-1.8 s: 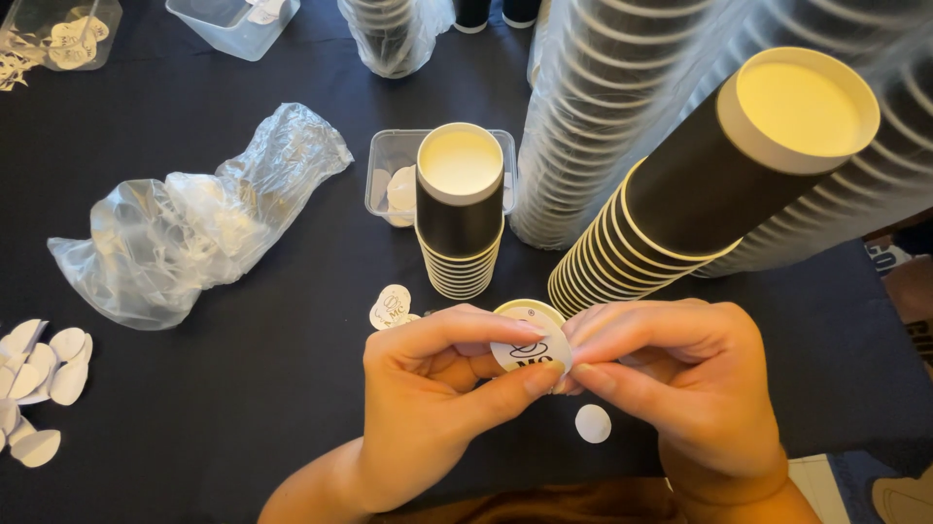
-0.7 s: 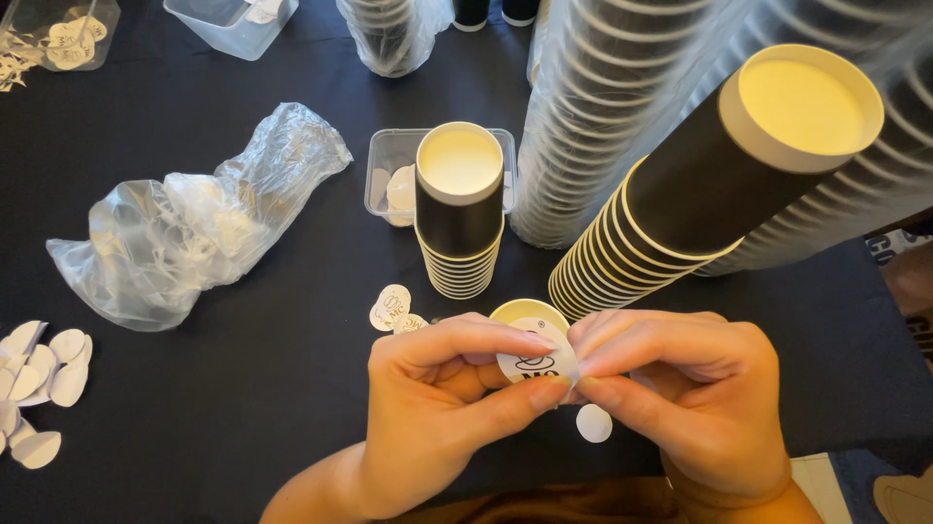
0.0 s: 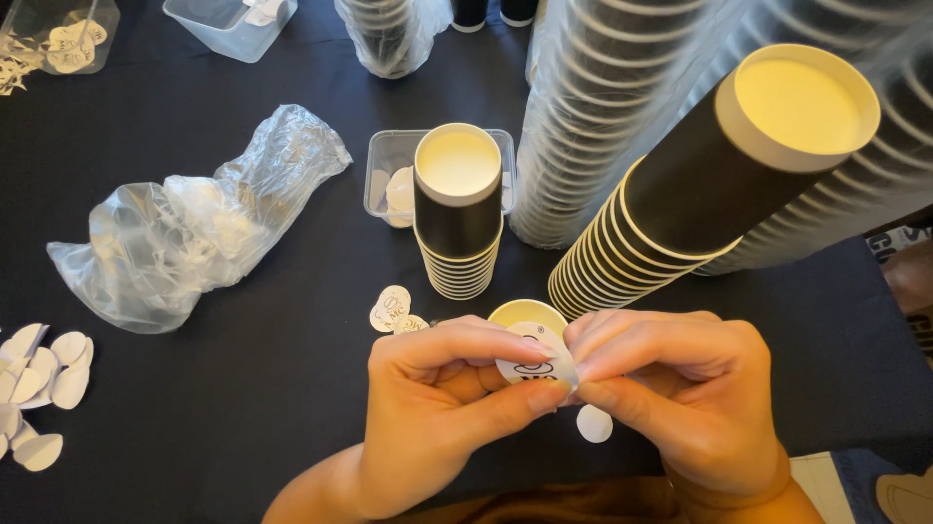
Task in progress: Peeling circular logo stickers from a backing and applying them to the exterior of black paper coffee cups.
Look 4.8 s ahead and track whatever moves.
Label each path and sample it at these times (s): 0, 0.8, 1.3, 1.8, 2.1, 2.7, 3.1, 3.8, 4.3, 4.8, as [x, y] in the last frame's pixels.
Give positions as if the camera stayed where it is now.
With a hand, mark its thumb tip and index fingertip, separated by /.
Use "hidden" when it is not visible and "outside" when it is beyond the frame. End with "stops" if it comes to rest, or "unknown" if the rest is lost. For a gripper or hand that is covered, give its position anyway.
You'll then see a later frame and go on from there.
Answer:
round white logo sticker: [536, 361] [561, 345] [504, 292] [589, 346] [579, 318] [349, 169] [595, 514] [703, 347] [687, 346] [724, 251]
round white sticker backing: hidden hidden [647, 315] [643, 377] stops
black paper coffee cup: [458, 194] [458, 194] [458, 194] [458, 194] [458, 194] [436, 206] [568, 273] [439, 367] [462, 376] [493, 305]
left hand: [553, 402]/[542, 358] [571, 380]/[572, 336] [471, 292]/[477, 288] [555, 338]/[557, 331] [433, 270]/[447, 226] [485, 271]/[435, 176] [488, 341]/[390, 148] [368, 321]/[515, 269] [353, 385]/[531, 284] [550, 403]/[440, 248]
right hand: [586, 389]/[579, 385] [571, 374]/[569, 366] [675, 344]/[686, 344] [584, 370]/[597, 322] [602, 324]/[597, 310] [372, 170]/[420, 112] [605, 426]/[765, 387] [706, 358]/[825, 338] [712, 360]/[753, 304] [723, 366]/[824, 278]

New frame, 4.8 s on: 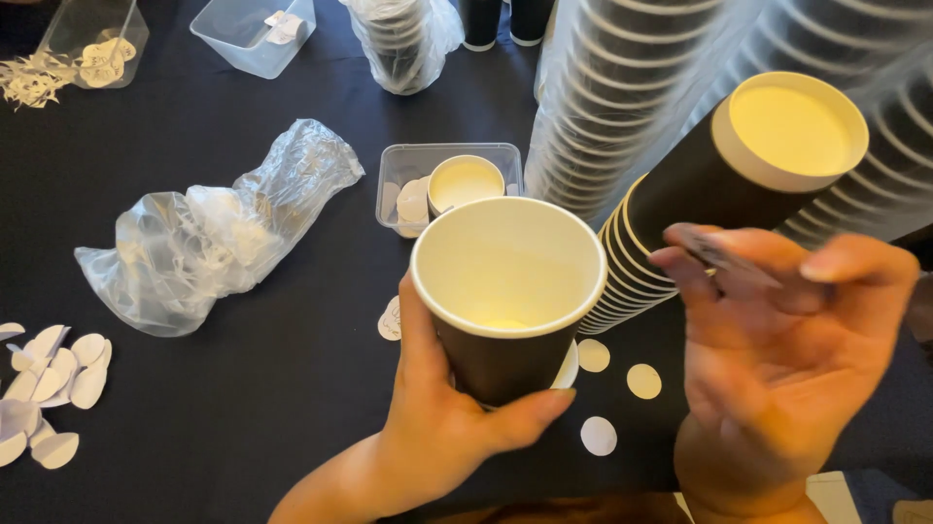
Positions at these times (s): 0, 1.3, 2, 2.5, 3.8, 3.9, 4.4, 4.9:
round white logo sticker: [725, 259] [655, 385] [591, 352] [580, 357] hidden hidden hidden hidden
black paper coffee cup: [506, 306] [543, 297] [529, 286] [540, 288] [542, 333] [535, 350] stops
left hand: [558, 400]/[456, 253] [553, 353]/[488, 237] [519, 344]/[491, 232] [556, 374]/[504, 251] [438, 298]/[379, 177] [444, 275]/[380, 173] [426, 321]/[398, 283] [387, 291]/[394, 287]
right hand: [723, 367]/[819, 286] [711, 375]/[709, 367] [606, 362]/[648, 313] [591, 363]/[645, 334] [507, 399]/[538, 265] [511, 422]/[522, 270] [532, 427]/[539, 311] [531, 417]/[534, 309]

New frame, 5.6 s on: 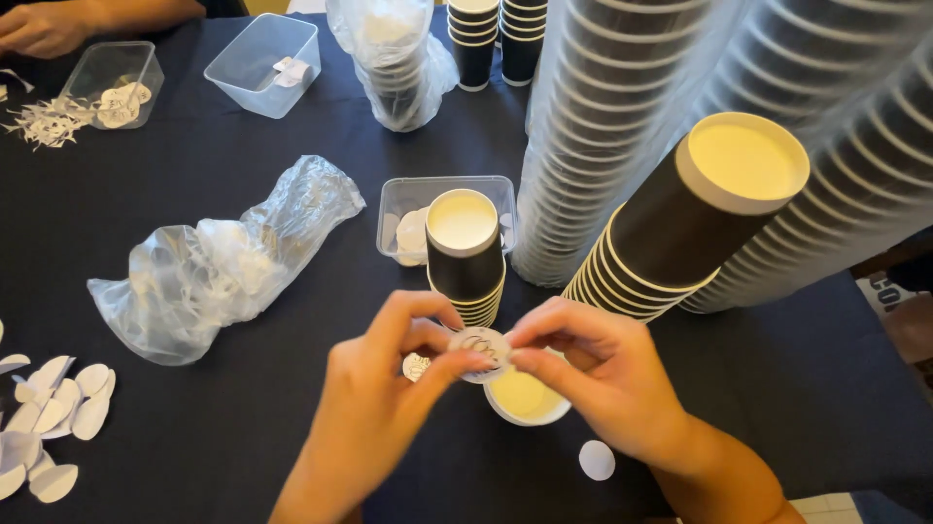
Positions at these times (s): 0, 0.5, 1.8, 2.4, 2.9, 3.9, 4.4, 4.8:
round white logo sticker: [480, 354] [511, 339] [508, 351] [509, 352] [511, 353] [512, 349] [549, 344] [561, 346]
left hand: [485, 359]/[450, 335] [511, 353]/[507, 328] [524, 372]/[507, 339] [526, 378]/[513, 344] [526, 378]/[512, 345] [527, 374]/[517, 342] [544, 380]/[544, 345] [545, 378]/[556, 354]
right hand: [516, 358]/[510, 346] [541, 346]/[537, 342] [551, 364]/[547, 371] [552, 371]/[549, 374] [554, 369]/[550, 376] [555, 367]/[552, 374] [568, 365]/[563, 364] [579, 372]/[564, 366]

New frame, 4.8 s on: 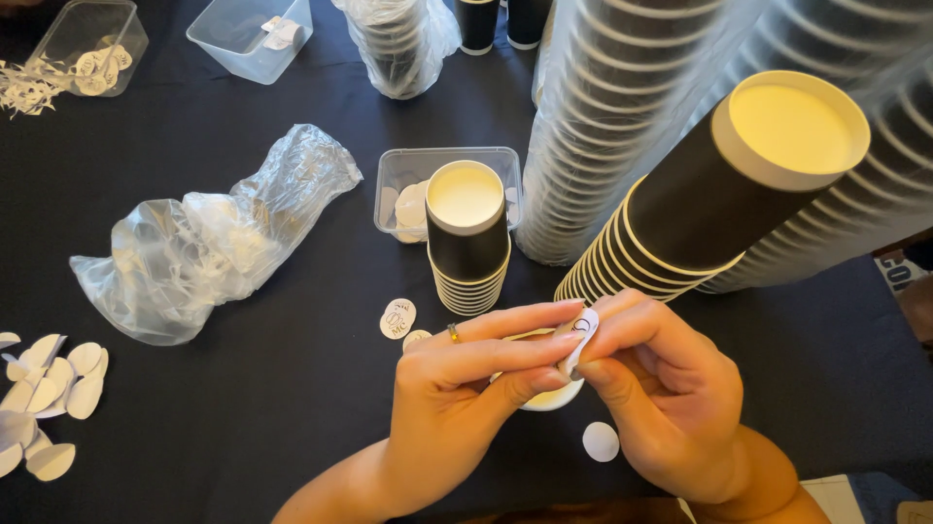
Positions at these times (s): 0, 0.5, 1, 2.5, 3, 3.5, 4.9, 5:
round white logo sticker: [577, 339] [573, 352] [541, 357] [812, 448] [678, 265] [596, 393] [580, 382] [578, 385]
black paper coffee cup: [468, 221] [468, 221] [468, 221] [518, 399] [489, 313] [523, 334] [556, 323] [556, 323]
left hand: [560, 375]/[573, 349] [553, 371]/[563, 355] [517, 336]/[527, 332] [484, 430]/[512, 281] [461, 366]/[462, 251] [478, 335]/[504, 257] [558, 394]/[495, 236] [549, 395]/[494, 240]
right hand: [597, 369]/[580, 359] [597, 384]/[587, 378] [645, 361]/[675, 341] [886, 459]/[644, 345] [611, 357]/[714, 287] [619, 383]/[629, 369] [619, 371]/[742, 359] [622, 370]/[743, 359]

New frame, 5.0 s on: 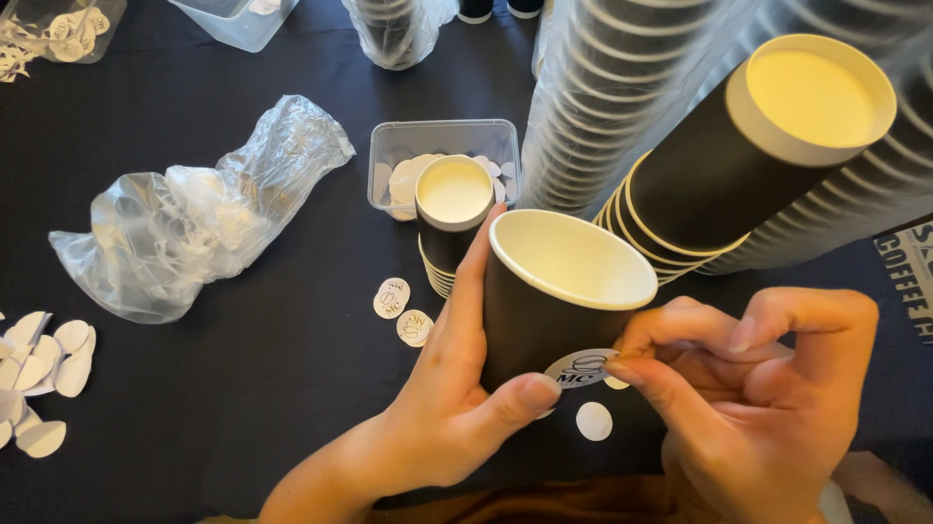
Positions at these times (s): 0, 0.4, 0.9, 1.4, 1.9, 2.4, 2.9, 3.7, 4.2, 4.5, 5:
round white logo sticker: [580, 370] [575, 366] [588, 415] hidden hidden hidden hidden hidden hidden hidden hidden
black paper coffee cup: [557, 304] [559, 306] [599, 332] [518, 324] [543, 327] stops
round white logo sticker: [391, 298] [391, 298] [391, 298] [391, 298] [387, 304] [493, 333] [590, 265] [550, 286] [554, 294] stops
left hand: [550, 381]/[492, 215] [553, 366]/[495, 213] [570, 413]/[533, 247] [379, 291]/[353, 244] [398, 319]/[380, 297] [487, 381]/[423, 322] [565, 317]/[570, 314] [567, 338]/[547, 301] [565, 353]/[551, 307] stops
right hand: [626, 354]/[756, 343] [617, 357]/[747, 341] [594, 433]/[659, 245] [500, 389]/[495, 285] [528, 406]/[514, 291] [531, 359]/[508, 320] [582, 323]/[592, 309] [584, 337]/[589, 336] [594, 350]/[597, 345] [595, 354]/[597, 345] [601, 352]/[600, 348]

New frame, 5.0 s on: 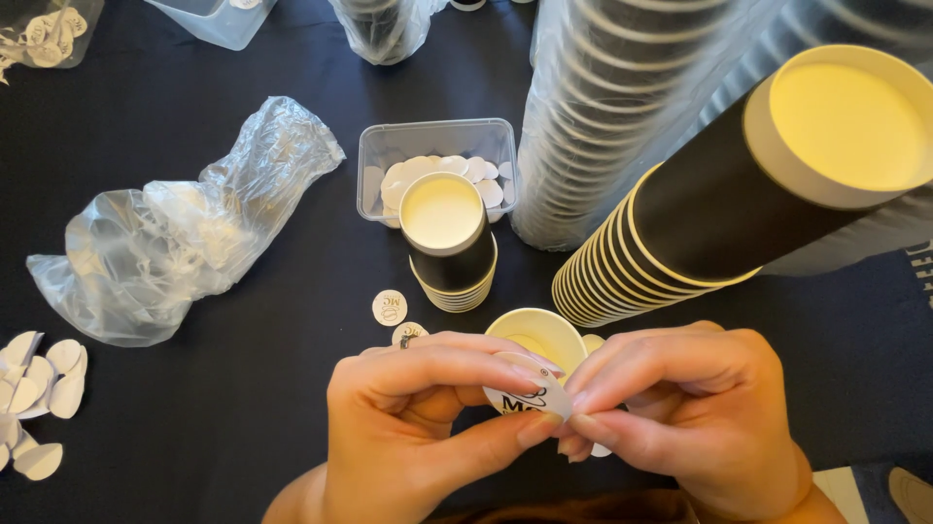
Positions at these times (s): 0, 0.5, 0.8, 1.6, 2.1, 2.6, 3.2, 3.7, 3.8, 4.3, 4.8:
round white logo sticker: [526, 392] [526, 391] [529, 385] [531, 377] [530, 374] [538, 353] [554, 358] [543, 354] [534, 358] [497, 315] [531, 325]
round white sticker backing: hidden hidden hidden hidden hidden hidden hidden [582, 359] [591, 354] [662, 353] [664, 366]
left hand: [546, 432]/[531, 384] [546, 430]/[530, 382] [542, 431]/[527, 374] [544, 423]/[531, 371] [545, 421]/[532, 368] [564, 394]/[530, 372] [550, 390]/[542, 372] [508, 362]/[508, 352] [496, 358]/[492, 350] [461, 329]/[461, 316] [498, 338]/[498, 330]
right hand: [584, 426]/[584, 419] [582, 423]/[587, 416] [586, 414]/[586, 408] [587, 407]/[587, 404] [586, 408]/[583, 402] [591, 386]/[584, 382] [593, 394]/[568, 381] [627, 376]/[611, 361] [640, 367]/[627, 357] [695, 381]/[701, 369] [691, 398]/[702, 395]

